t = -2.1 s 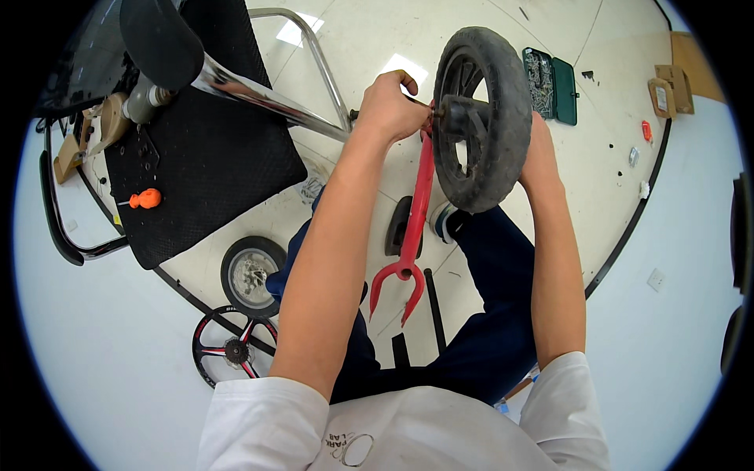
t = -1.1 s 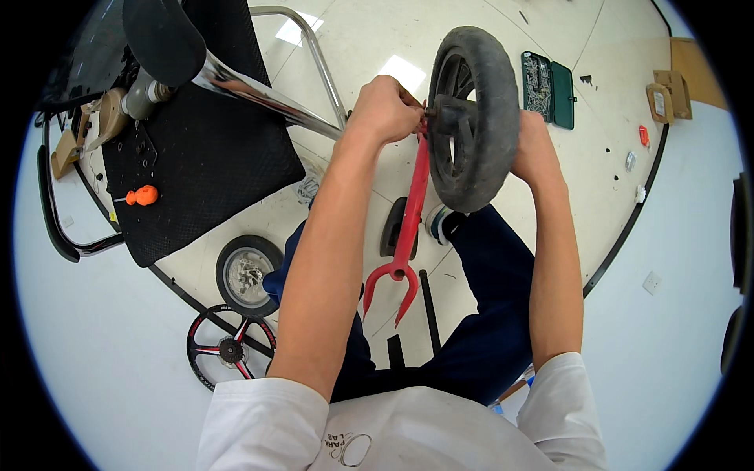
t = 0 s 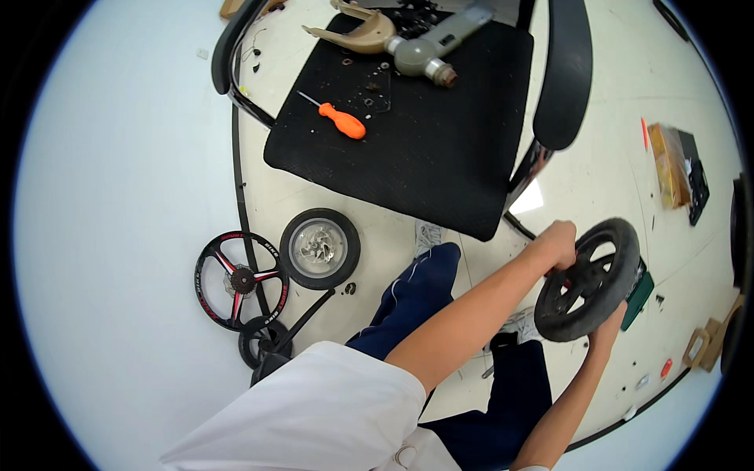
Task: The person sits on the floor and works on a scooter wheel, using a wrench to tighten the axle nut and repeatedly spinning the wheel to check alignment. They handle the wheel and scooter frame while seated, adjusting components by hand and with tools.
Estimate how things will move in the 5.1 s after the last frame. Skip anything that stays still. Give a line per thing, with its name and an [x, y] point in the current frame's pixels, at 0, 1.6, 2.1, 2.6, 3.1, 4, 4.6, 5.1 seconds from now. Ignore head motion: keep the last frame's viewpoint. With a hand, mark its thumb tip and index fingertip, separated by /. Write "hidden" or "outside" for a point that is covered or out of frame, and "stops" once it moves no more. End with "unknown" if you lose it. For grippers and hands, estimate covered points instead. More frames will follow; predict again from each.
small metal axle nut: hidden hidden [401, 60] [553, 268] [562, 251] stops
left hand: [567, 263]/[560, 252] [413, 71]/[408, 67] [395, 60]/[407, 65] [544, 273]/[545, 266] [557, 251]/[560, 242] [559, 244]/[562, 241] [560, 246]/[561, 242] [566, 247]/[564, 240]
right hand: [595, 296]/[597, 285] [618, 296]/[629, 283] [619, 294]/[628, 282] [618, 290]/[622, 280] [599, 299]/[596, 289] stops

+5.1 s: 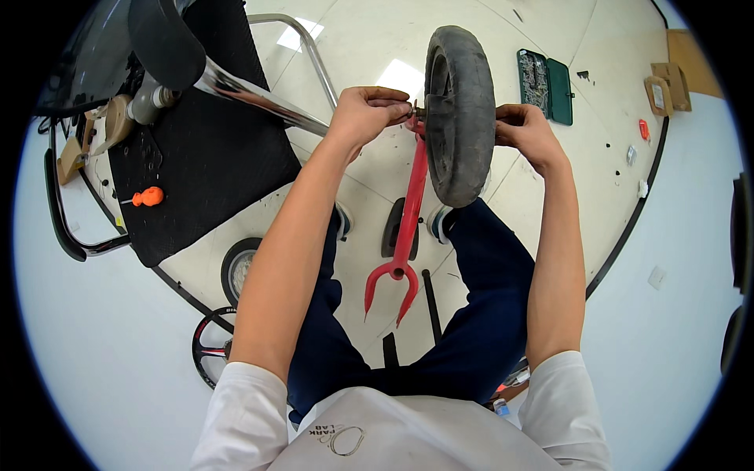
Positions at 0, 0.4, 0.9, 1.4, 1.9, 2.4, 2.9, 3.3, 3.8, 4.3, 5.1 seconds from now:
black spoked wheel with worn tire: [459, 115] [461, 115] [463, 116] [461, 116] [461, 115] [455, 115] [459, 118] [446, 107] [448, 110] [470, 116] [441, 112]
red balance bike frame: [411, 212] [411, 212] [411, 212] [411, 212] [411, 212] [411, 212] [411, 212] [407, 228] [406, 219] [407, 288] [405, 245]
left hand: [407, 105]/[405, 100] [407, 111]/[406, 109] [411, 110]/[409, 115] [412, 103]/[410, 111] [416, 102]/[412, 112] [411, 101]/[408, 108] [434, 78]/[420, 80] [413, 82]/[417, 91] [416, 96]/[419, 104] [432, 87]/[439, 106] [473, 186]/[448, 151]
right hand: [489, 124]/[483, 119] [490, 123]/[485, 118] [490, 123]/[486, 120] [489, 123]/[486, 120] [469, 144]/[468, 102] [446, 112]/[462, 94] [486, 128]/[469, 139] [418, 167]/[449, 130] [420, 171]/[447, 142] [459, 172]/[459, 151] [414, 176]/[439, 147]

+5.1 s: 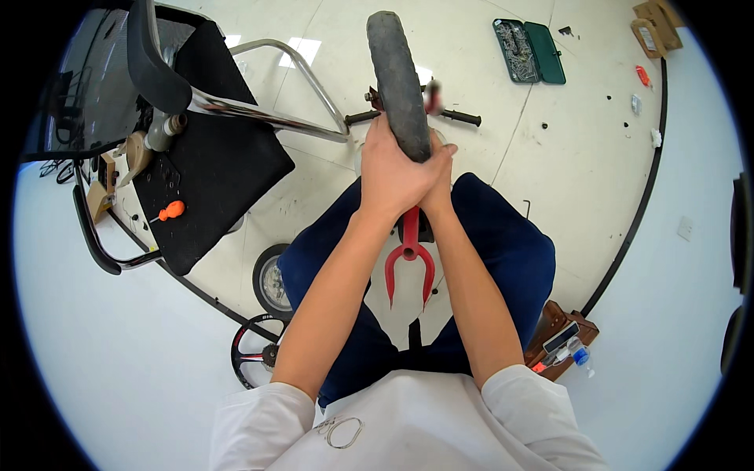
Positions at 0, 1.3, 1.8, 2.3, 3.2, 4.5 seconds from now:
black spoked wheel with worn tire: [399, 88] [382, 81] [412, 77] [412, 77] [393, 79] [469, 79]
red balance bike frame: [410, 224] [407, 233] [411, 194] [411, 194] [411, 194] [430, 167]
left hand: [443, 146]/[414, 120] [408, 122]/[384, 105] [364, 84]/[373, 86] [338, 97]/[374, 104] [357, 70]/[384, 75] [410, 62]/[415, 69]
right hand: [395, 152]/[415, 122] [375, 146]/[401, 112] [478, 115]/[437, 105] [502, 118]/[474, 112] [423, 69]/[417, 79] [456, 85]/[456, 81]

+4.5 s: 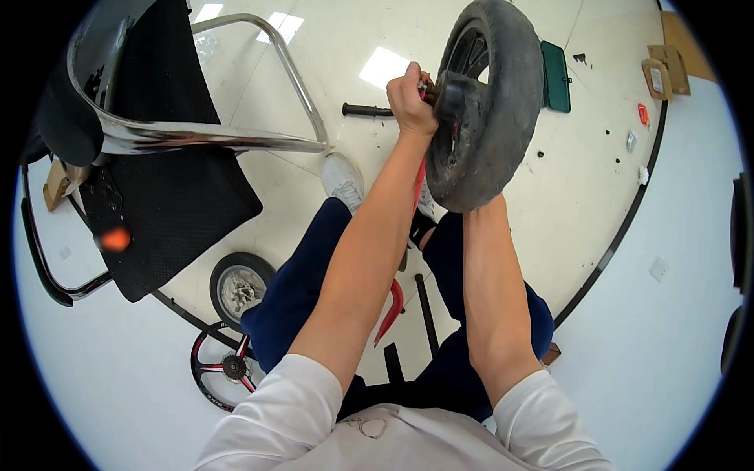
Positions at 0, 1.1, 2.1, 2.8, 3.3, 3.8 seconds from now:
black spoked wheel with worn tire: [484, 104] [470, 110] [437, 102] [434, 99] [427, 99] [447, 96]
red balance bike frame: [417, 194] [401, 236] [398, 235] [397, 230] [394, 235] [399, 218]
left hand: [420, 71]/[421, 80] [391, 58]/[416, 82] [361, 71]/[366, 70] [354, 68]/[368, 64] [353, 69]/[372, 78] [379, 70]/[379, 88]
right hand: [465, 106]/[464, 100] [469, 98]/[461, 98] [435, 87]/[435, 87] [428, 78]/[429, 78] [446, 84]/[427, 90] [500, 86]/[480, 91]

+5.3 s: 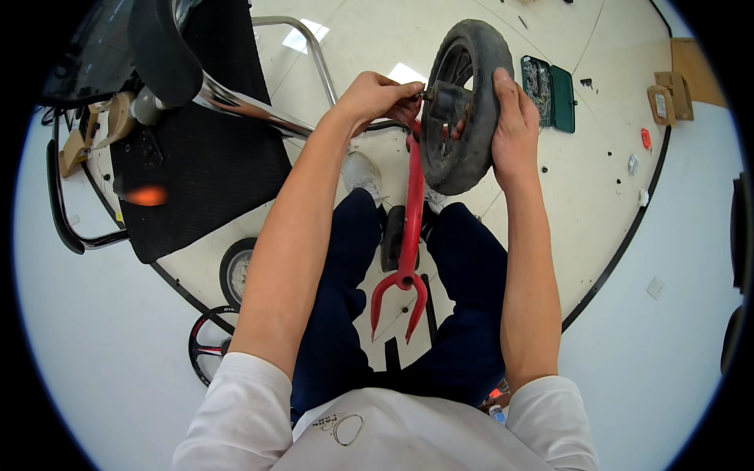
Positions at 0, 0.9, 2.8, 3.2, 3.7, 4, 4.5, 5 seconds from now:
black spoked wheel with worn tire: [465, 107] [456, 115] [474, 127] [478, 131] [480, 125] [483, 126] [460, 130] [445, 138]
red balance bike frame: [413, 215] [413, 215] [406, 230] [391, 209] [377, 210] [371, 213] [359, 214] [346, 195]
adjustable steel wrench: hidden hidden [511, 104] [454, 95] [461, 95] [462, 97] [471, 135] [438, 164]
small metal axle nut: [422, 94] [437, 100] hidden hidden hidden hidden hidden hidden
left hand: [424, 85]/[416, 98] [431, 101]/[429, 100] [447, 128]/[430, 107] [488, 136]/[444, 104] [494, 135]/[448, 102] [493, 133]/[453, 104] [452, 141]/[420, 118] [434, 202]/[431, 182]
right hand: [503, 71]/[478, 91] [521, 82]/[490, 95] [510, 109]/[528, 126] [447, 93]/[475, 86] [461, 105]/[479, 95] [459, 104]/[477, 94] [454, 128]/[470, 129] [439, 133]/[464, 103]

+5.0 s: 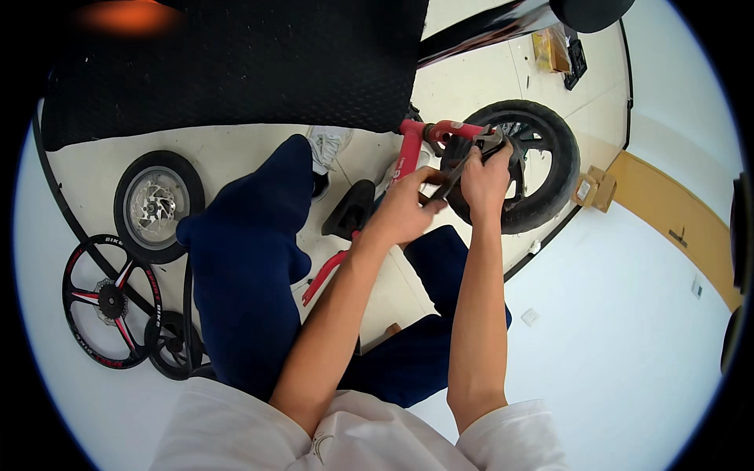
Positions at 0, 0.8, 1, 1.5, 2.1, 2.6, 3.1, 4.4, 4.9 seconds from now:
adjustable steel wrench: [459, 171] [458, 121] [465, 105] [494, 98] [486, 108] [474, 116] [486, 120] [537, 164] [477, 198]
left hand: [443, 202]/[442, 182] [436, 103]/[439, 102] [449, 87]/[452, 83] [481, 129]/[477, 126] [486, 132]/[481, 134] [503, 153]/[486, 154] [499, 148]/[485, 144] [506, 148]/[500, 130] [508, 153]/[498, 127]
right hand: [478, 149]/[504, 138] [464, 97]/[470, 92] [463, 107]/[468, 95] [485, 97]/[489, 91] [480, 111]/[488, 100] [478, 124]/[472, 108] [482, 120]/[473, 91] [559, 172]/[561, 160] [463, 237]/[468, 217]

